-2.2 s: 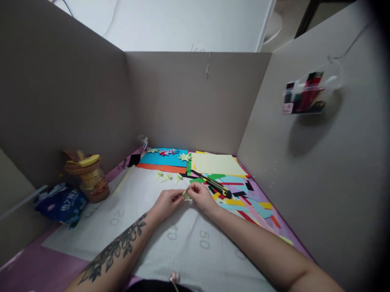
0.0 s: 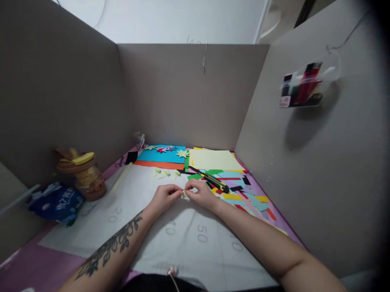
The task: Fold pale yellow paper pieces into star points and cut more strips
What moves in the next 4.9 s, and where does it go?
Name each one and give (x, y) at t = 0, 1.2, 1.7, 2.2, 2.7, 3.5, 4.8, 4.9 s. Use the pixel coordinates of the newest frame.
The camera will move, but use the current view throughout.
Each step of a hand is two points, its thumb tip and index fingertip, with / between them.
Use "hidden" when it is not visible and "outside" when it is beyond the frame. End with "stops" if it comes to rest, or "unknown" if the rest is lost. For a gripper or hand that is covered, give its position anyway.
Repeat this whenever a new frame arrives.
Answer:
left hand: (181, 192)/(183, 194) (180, 189)/(181, 194) (182, 190)/(182, 191) (181, 192)/(180, 186) (179, 187)/(177, 181) (173, 191)/(175, 184) (143, 187)/(152, 182) (143, 185)/(151, 181)
right hand: (186, 191)/(185, 194) (184, 192)/(185, 193) (184, 192)/(186, 190) (186, 189)/(189, 185) (183, 192)/(187, 187) (185, 190)/(187, 187) (148, 177)/(150, 177) (148, 178)/(149, 177)

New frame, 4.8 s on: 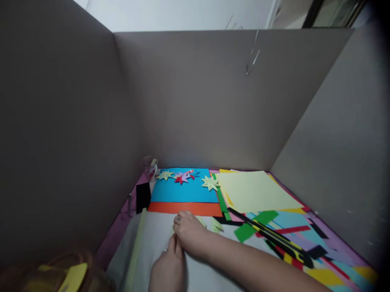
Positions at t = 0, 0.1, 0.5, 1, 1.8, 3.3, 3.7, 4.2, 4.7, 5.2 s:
pale yellow paper sheet: (256, 191) (256, 191) (256, 191) (256, 191) (256, 191) (253, 187) (256, 186) (257, 183) stops
black and yellow utility knife: (273, 237) (273, 237) (273, 237) (273, 237) (274, 236) (297, 224) (297, 224) (297, 224) (297, 224) hidden
left hand: (172, 259)/(180, 240) (173, 255)/(180, 239) (181, 247)/(180, 239) (185, 239)/(183, 238) (184, 249)/(182, 228) (244, 205)/(234, 195) (249, 197)/(241, 193) (258, 199)/(248, 195) (261, 199)/(252, 197) (263, 200)/(253, 200)
right hand: (175, 233)/(176, 232) (176, 236)/(176, 233) (229, 204)/(218, 200) (246, 212)/(237, 204) (244, 207)/(244, 210) (248, 215)/(241, 202) (248, 213)/(243, 200) (254, 204)/(251, 209) (255, 203)/(255, 209) (256, 203)/(257, 206)

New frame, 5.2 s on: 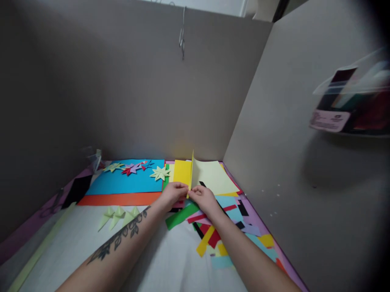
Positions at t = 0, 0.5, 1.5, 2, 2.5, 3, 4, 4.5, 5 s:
blue and orange sheets with paper stars: (126, 181) (126, 181) (126, 181) (126, 181) (126, 181) (126, 181) (126, 181) (130, 180) (130, 165)
yellow paper sheets: (193, 170) (185, 168) (188, 169) (189, 168) (191, 168) (191, 171) (184, 181) stops
left hand: (193, 189)/(188, 190) (186, 192)/(186, 185) (194, 190)/(189, 189) (194, 191)/(190, 189) (193, 192)/(188, 190) (183, 193)/(187, 176) (116, 198)/(133, 190) (120, 194)/(133, 181) (124, 171)/(128, 168)

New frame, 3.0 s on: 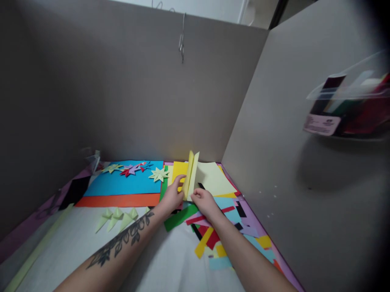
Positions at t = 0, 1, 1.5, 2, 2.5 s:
blue and orange sheets with paper stars: (124, 182) (124, 182) (126, 183) (127, 167) (130, 150)
yellow paper sheets: (190, 173) (182, 182) stops
left hand: (182, 194)/(186, 178) (114, 199)/(131, 191) (118, 196)/(132, 182) (123, 172)/(127, 169) (109, 155)/(112, 153)

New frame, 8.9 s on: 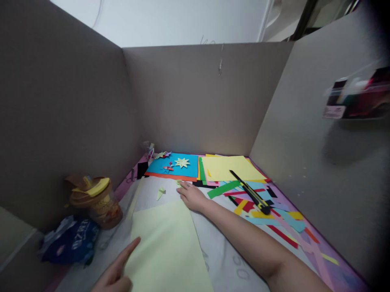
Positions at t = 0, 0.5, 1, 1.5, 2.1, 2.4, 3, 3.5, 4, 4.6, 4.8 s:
folded pale yellow paper star point: hidden hidden (163, 178) (163, 178) (163, 178) (163, 178) (163, 178) (164, 178) (157, 179) (148, 181) (148, 181)
pale yellow paper sheet: hidden hidden (179, 249) (184, 248) (183, 250) (188, 256) (201, 207) (206, 210) (209, 209) (198, 194) (197, 200)
right hand: (181, 197)/(176, 192) (193, 193)/(187, 194) (189, 188)/(184, 187) (190, 170)/(187, 167) (190, 181)/(183, 180) (219, 208)/(214, 206) (237, 220)/(231, 204) (241, 233)/(226, 234) (231, 235)/(221, 227) (218, 214)/(205, 212) (214, 222)/(205, 220)

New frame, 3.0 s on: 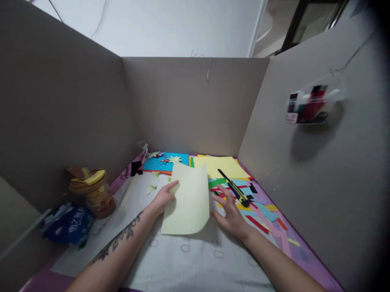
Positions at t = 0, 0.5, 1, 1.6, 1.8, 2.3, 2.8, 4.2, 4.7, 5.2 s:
folded pale yellow paper star point: (156, 174) (156, 175) (149, 176) (141, 177) stops
pale yellow paper sheet: (188, 200) (191, 202) (194, 200) (186, 189) (184, 193) (177, 193) (177, 192) (164, 178) (173, 195) (173, 195)
left hand: (177, 197)/(177, 182) (174, 180)/(174, 178) (158, 178)/(159, 169) (162, 212)/(171, 206) (162, 215)/(172, 205) (157, 217)/(164, 216) (160, 220)/(171, 213) (149, 195)/(155, 199) (161, 223)/(175, 214) (157, 217)/(172, 215)
right hand: (217, 209)/(212, 195) (221, 220)/(208, 221) (211, 222)/(203, 216) (203, 206)/(191, 203) (199, 212)/(190, 210) (202, 213)/(193, 210) (197, 220)/(189, 207) (183, 202)/(180, 196) (158, 189)/(149, 177) (200, 218)/(188, 210)

